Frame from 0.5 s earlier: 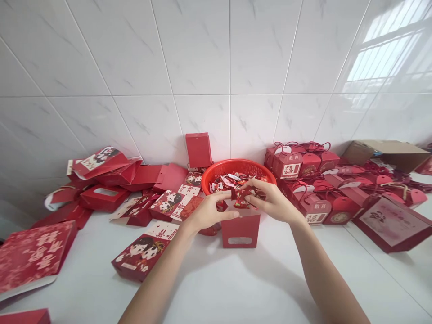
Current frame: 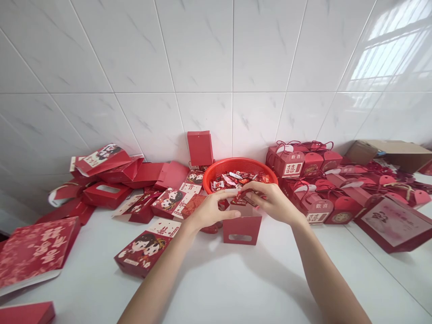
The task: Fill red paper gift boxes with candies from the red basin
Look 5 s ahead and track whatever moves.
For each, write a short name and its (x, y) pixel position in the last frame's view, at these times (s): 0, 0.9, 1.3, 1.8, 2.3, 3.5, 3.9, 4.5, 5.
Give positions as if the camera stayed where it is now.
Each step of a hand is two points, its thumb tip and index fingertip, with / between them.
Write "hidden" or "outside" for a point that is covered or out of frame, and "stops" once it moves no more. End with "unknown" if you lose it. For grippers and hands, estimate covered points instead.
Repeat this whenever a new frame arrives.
red gift box with window: (242, 224) (242, 223) (244, 221) (247, 215) (259, 216) hidden hidden hidden hidden
red and cream gift box with cartoon couple in red: (147, 248) (147, 248) (147, 248) (147, 248) (147, 248) (147, 248) (147, 248) (156, 253) (156, 282)
bunch of red wrapped candies: (242, 199) (240, 237) (245, 236) (247, 229) (261, 230) hidden hidden hidden hidden
left hand: (241, 214)/(241, 192) (240, 211)/(245, 198) (235, 205)/(238, 184) (232, 190)/(229, 192) (238, 194)/(240, 192) (200, 183)/(200, 180) (157, 189)/(155, 184) (176, 237)/(171, 222) (163, 246)/(177, 227)
right hand: (248, 193)/(240, 196) (251, 192)/(249, 184) (252, 195)/(247, 183) (256, 182)/(250, 185) (264, 185)/(261, 187) unknown

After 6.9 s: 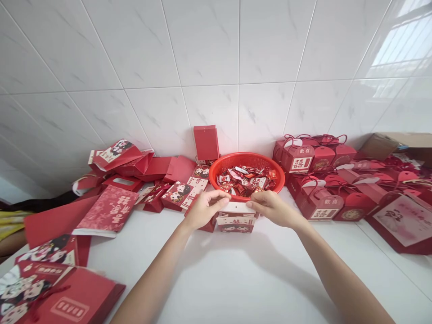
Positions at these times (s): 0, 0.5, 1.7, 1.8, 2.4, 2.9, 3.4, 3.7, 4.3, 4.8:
bunch of white and red candy packets: hidden hidden hidden hidden hidden (249, 174) (253, 175) (265, 171) stops
left hand: (230, 199)/(231, 201) (234, 193)/(235, 196) (250, 198)/(246, 196) (249, 200)/(245, 197) (250, 200)/(245, 200) (249, 179)/(248, 180) (251, 174)/(252, 172) (247, 173)/(248, 170) (240, 190)/(248, 186) (248, 188)/(252, 179)
right hand: (245, 202)/(260, 211) (248, 197)/(261, 206) (263, 165)/(264, 173) (262, 166)/(263, 174) (261, 166)/(263, 175) (261, 166)/(262, 173) (256, 170)/(257, 172) (265, 164)/(265, 166) stops

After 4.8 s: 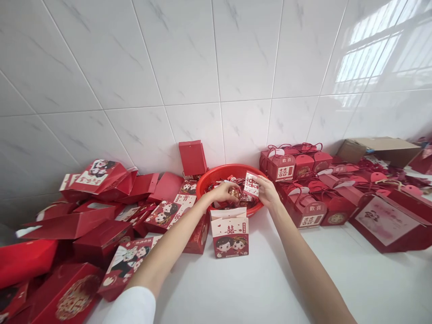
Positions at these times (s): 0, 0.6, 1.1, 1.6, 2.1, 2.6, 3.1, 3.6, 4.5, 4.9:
bunch of white and red candy packets: (252, 184) (250, 187) (246, 190) (254, 186) (258, 183) (258, 183) (258, 184) (257, 184) (259, 188) (260, 188)
orange-red wrapped candy: hidden hidden hidden hidden hidden (237, 183) (227, 181) (227, 212) hidden hidden
left hand: (236, 202)/(240, 191) (238, 190)/(238, 179) (241, 186)/(238, 180) (235, 188)/(234, 191) (235, 194)/(236, 186) (237, 183)/(234, 187) (226, 176)/(223, 183) (226, 209)/(223, 218) (221, 203)/(237, 200) (232, 213)/(236, 199)
right hand: (249, 177)/(252, 176) (249, 177)/(247, 175) (241, 181)/(243, 182) (250, 177)/(253, 177) (256, 175)/(259, 175) stops

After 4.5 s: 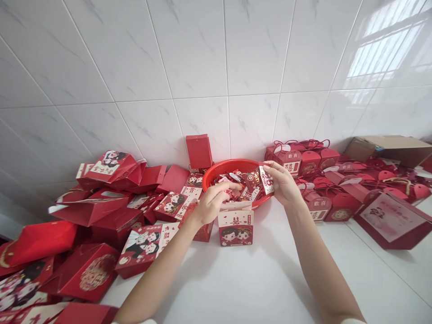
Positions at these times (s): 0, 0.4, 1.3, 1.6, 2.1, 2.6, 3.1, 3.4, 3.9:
bunch of white and red candy packets: (266, 180) (266, 180) (260, 183) (243, 196) (237, 197) hidden hidden hidden hidden
left hand: (228, 193)/(244, 191) (238, 204)/(242, 191) (224, 203)/(229, 207) (229, 208)/(231, 199) (230, 212)/(231, 201) (229, 216)/(230, 200) (230, 214)/(233, 200) (229, 213)/(232, 201) (227, 208)/(231, 199)
right hand: (262, 167)/(264, 166) (262, 167)/(265, 166) (255, 170)/(257, 171) (239, 185)/(237, 187) (235, 185)/(232, 188) (229, 208)/(228, 214) (233, 208)/(237, 216) (236, 210)/(237, 218) (246, 199)/(240, 196)

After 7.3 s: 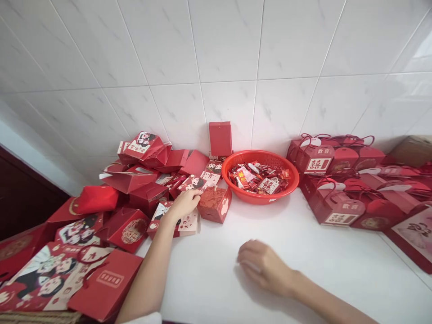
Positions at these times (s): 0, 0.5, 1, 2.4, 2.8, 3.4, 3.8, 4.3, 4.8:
red and cream gift box with bride and groom: (169, 222) (167, 218) (160, 226) (157, 243) (159, 241) (196, 255) (188, 250) (176, 245) (179, 247)
small red gold-patterned gift box: (215, 203) (215, 203) (215, 203) (215, 203) (215, 203) (215, 203) (215, 203) (222, 201) (208, 177)
left hand: (197, 197)/(205, 199) (200, 207)/(202, 204) (193, 212)/(201, 206) (188, 236)/(199, 227) (187, 235)/(199, 227) (217, 225)/(231, 221) (213, 209)/(215, 204) (226, 208)/(214, 184) (212, 177)/(202, 156)

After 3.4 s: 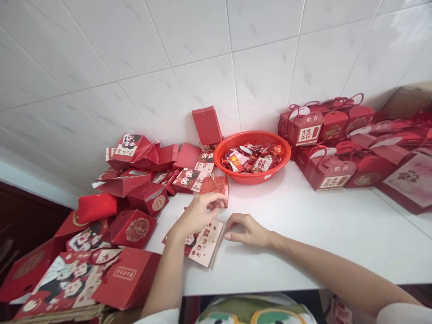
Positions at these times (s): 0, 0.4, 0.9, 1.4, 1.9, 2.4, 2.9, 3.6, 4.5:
red and cream gift box with bride and groom: (197, 239) (193, 238) (181, 235) (185, 236) (183, 237) (185, 236) (226, 184) (236, 205) (235, 205)
small red gold-patterned gift box: (215, 189) (215, 189) (216, 189) (199, 167) (194, 157) stops
left hand: (214, 210)/(228, 204) (209, 197)/(211, 191) (223, 194)/(208, 173) (203, 166)/(189, 147) (195, 185)/(193, 183) (190, 195)/(191, 196) (211, 171)/(211, 162) (226, 172)/(231, 173) (249, 150)/(247, 144)
right hand: (224, 239)/(226, 234) (222, 232)/(222, 226) (217, 228)/(216, 217) (215, 229)/(213, 221) (212, 226)/(215, 224) (210, 231)/(208, 234) (228, 168)/(230, 174) (236, 176)/(239, 182) (247, 145)/(249, 147)

